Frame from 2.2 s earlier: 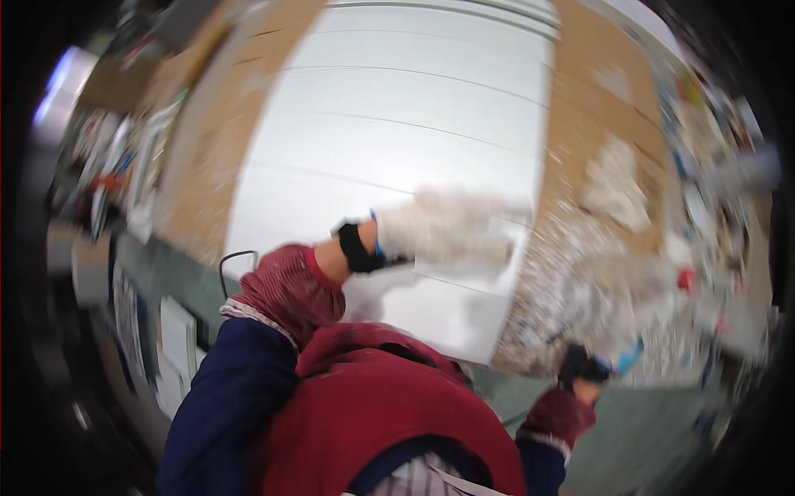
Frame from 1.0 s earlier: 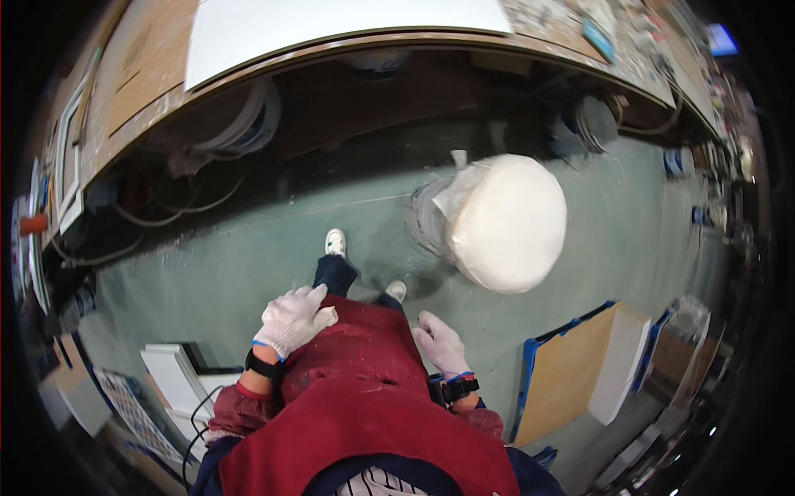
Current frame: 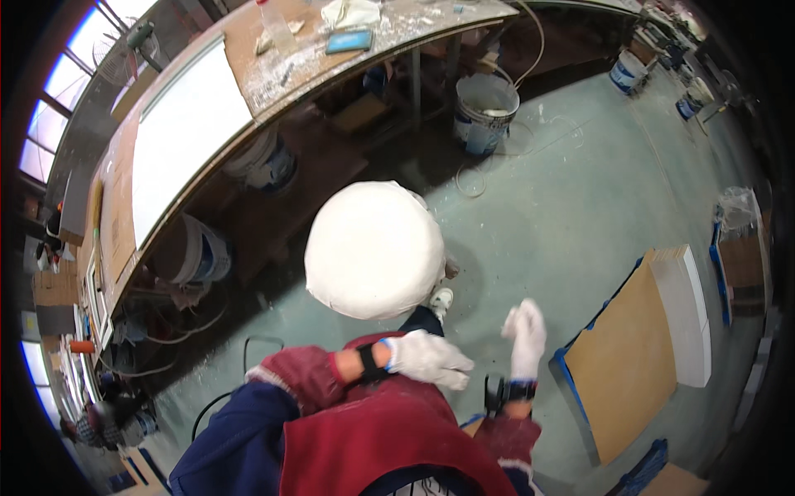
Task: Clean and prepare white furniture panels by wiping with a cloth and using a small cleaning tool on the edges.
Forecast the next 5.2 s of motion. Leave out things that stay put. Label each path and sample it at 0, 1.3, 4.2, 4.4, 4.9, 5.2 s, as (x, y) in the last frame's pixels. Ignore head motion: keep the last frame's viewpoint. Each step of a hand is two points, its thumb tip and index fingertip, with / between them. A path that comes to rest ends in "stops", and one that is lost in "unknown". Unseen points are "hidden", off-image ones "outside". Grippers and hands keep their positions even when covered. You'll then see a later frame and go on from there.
left hand: (460, 388)/(464, 374) (601, 267)/(594, 281) (252, 6)/outside (236, 33)/(222, 15) (298, 19)/(296, 14) outside
right hand: (520, 312)/(521, 304) (526, 243)/(524, 248) (350, 5)/(350, 5) (350, 8)/(350, 9) outside outside

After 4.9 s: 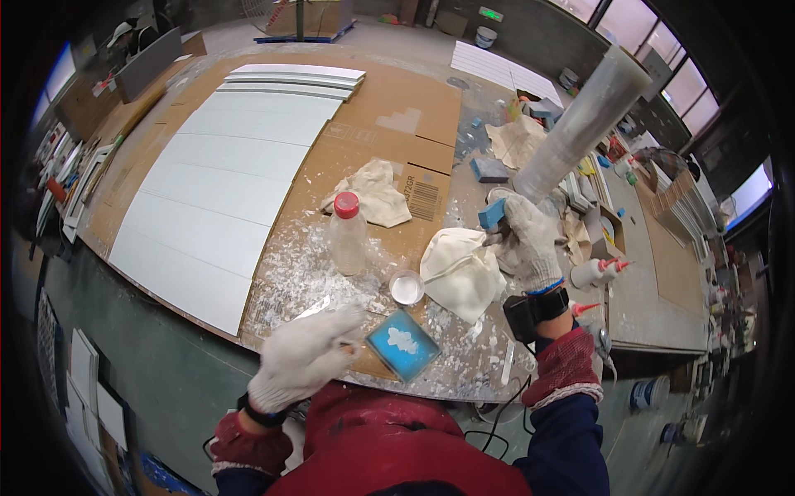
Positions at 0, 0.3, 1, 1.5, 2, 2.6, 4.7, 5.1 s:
small blue sanding block: (492, 215) (464, 271) (394, 318) (394, 351) (434, 371) (441, 351) (422, 297) (437, 354)
left hand: (343, 344)/(356, 315) (413, 328)/(420, 280) (382, 330)/(391, 300) (388, 368)/(394, 349) (385, 382)/(396, 364) (307, 383)/(308, 370) (200, 279)/(205, 271) (199, 283)/(196, 283)
right hand: (512, 199)/(495, 198) (487, 254)/(465, 252) (393, 324)/(401, 295) (404, 346)/(393, 330) (448, 364)/(431, 352) (453, 346)/(453, 338) (428, 303)/(445, 292) (430, 352)/(446, 343)

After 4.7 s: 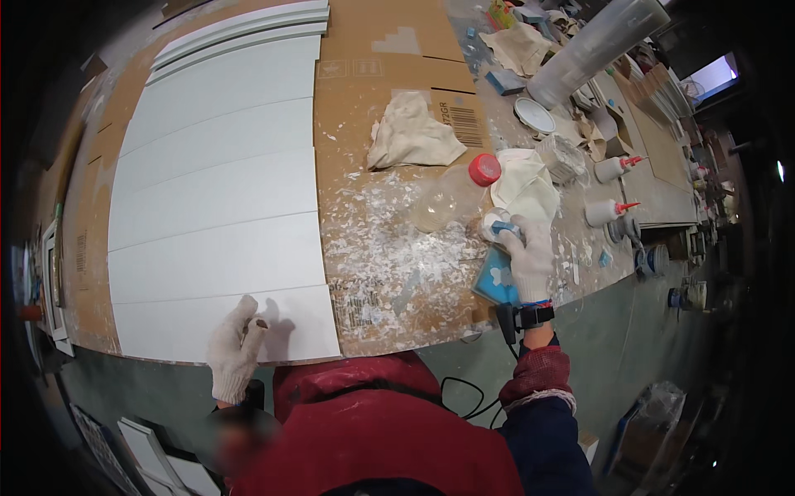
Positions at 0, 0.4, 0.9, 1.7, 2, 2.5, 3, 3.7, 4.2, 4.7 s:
small blue sanding block: (504, 229) (532, 279) (520, 280) (359, 278) (352, 274) (354, 284) (352, 285) (392, 309) (196, 303) (126, 322)
left hand: (255, 318)/(250, 303) (258, 325)/(252, 326) (258, 335)/(255, 335) (304, 338)/(287, 294) (306, 341)/(288, 291) (305, 339)/(288, 290) (303, 341)/(287, 292) (282, 335)/(262, 291) (225, 324)/(189, 284) (212, 315)/(204, 290)
right hand: (514, 235)/(524, 220) (527, 279)/(535, 266) (520, 282)/(528, 271) (360, 282)/(364, 261) (351, 279)/(357, 259) (355, 288)/(358, 267) (355, 289)/(357, 268) (390, 314)/(397, 285) (201, 310)/(188, 282) (128, 327)/(118, 306)

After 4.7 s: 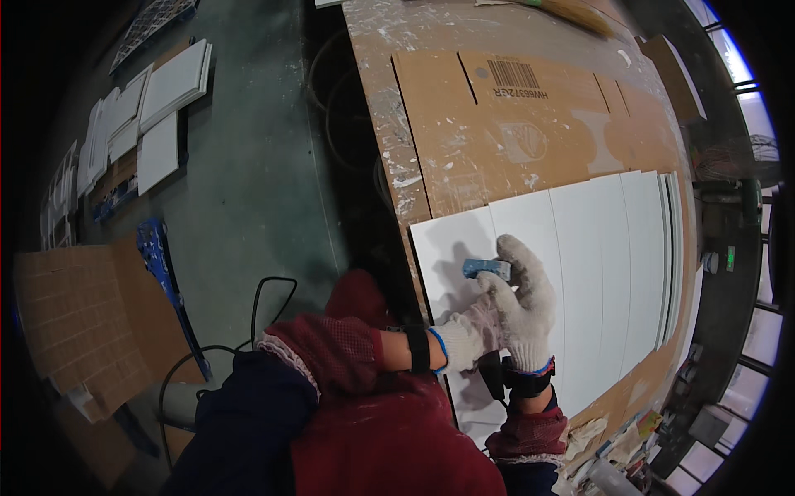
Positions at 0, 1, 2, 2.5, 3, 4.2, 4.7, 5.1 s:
small blue sanding block: (486, 269) (554, 277) (557, 182) (422, 212) (464, 200) (624, 185) (623, 175) (625, 173)
left hand: (480, 358)/(494, 328) (456, 216)/(474, 166) (454, 337)/(459, 322) (454, 350)/(439, 335) (456, 343)/(470, 320) (560, 210)/(580, 199) (560, 206)/(583, 193) (567, 200)/(586, 195)
right hand: (484, 280)/(503, 243) (552, 282)/(570, 266) (555, 189)/(568, 167) (427, 220)/(420, 191) (461, 213)/(462, 176) (617, 189)/(626, 176) (619, 182)/(629, 166) (626, 182)/(635, 167)

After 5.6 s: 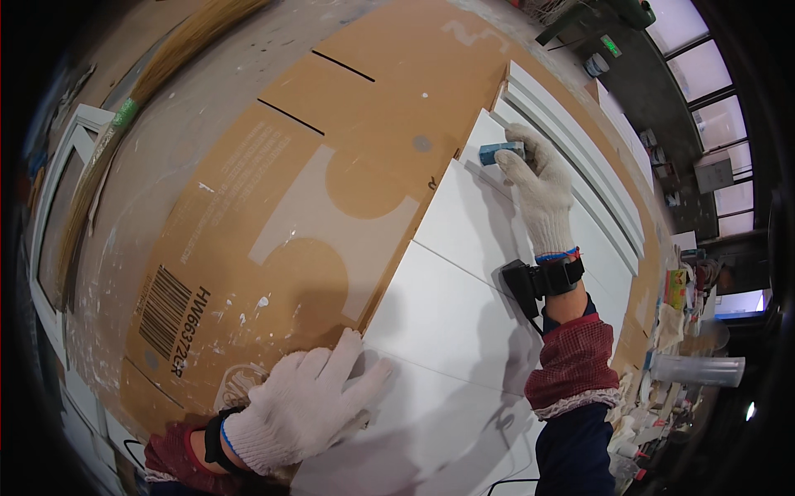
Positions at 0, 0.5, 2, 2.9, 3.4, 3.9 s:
small blue sanding block: (501, 153) (468, 134) (609, 354) (589, 402) (612, 405) outside
left hand: (356, 412)/(377, 366) (338, 418)/(361, 364) (421, 276)/(419, 209) (381, 275)/(374, 206) (505, 400)/(517, 332) outside
right hand: (499, 157)/(507, 134) (473, 138)/(479, 119) (611, 356)/(614, 352) (591, 406)/(594, 400) (614, 409)/(617, 402) outside/(603, 491)

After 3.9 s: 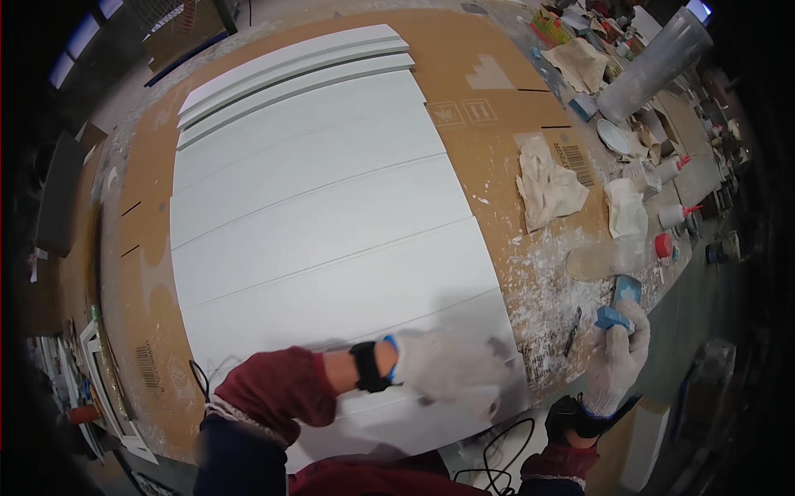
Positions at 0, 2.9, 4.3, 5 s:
small blue sanding block: (612, 319) (539, 306) (502, 239) (334, 285)
white furniture panel: (358, 378) (339, 365) (340, 373) (310, 384)
left hand: (470, 410)/(495, 372) (204, 400)/(211, 407) (172, 341)/(200, 349) (174, 367)/(196, 361)
right hand: (613, 324)/(622, 302) (549, 310)/(548, 308) (510, 238)/(512, 242) (343, 294)/(339, 267)

